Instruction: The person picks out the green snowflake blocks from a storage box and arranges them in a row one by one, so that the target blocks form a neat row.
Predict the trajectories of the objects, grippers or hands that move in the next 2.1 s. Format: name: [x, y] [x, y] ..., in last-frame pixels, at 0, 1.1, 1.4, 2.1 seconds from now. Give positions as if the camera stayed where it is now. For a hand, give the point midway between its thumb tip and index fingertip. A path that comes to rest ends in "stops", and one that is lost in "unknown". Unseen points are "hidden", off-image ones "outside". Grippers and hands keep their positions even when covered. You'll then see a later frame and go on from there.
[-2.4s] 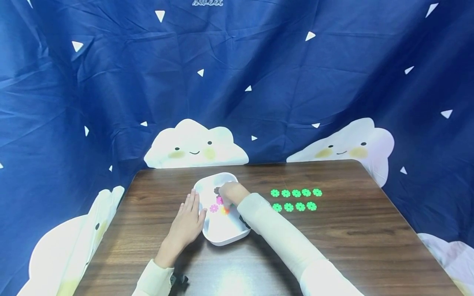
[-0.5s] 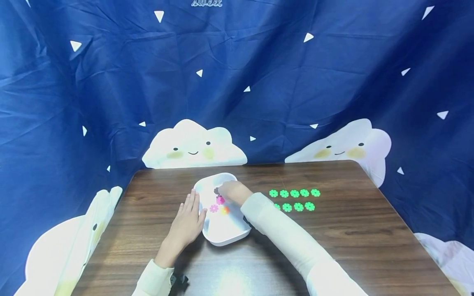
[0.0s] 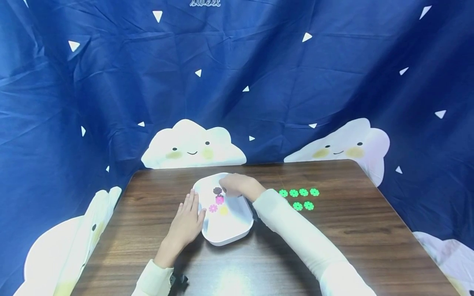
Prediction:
green snowflake block: hidden [274, 185] [290, 187] [320, 200]
right hand: [232, 192] [279, 182] [295, 184] [325, 195]

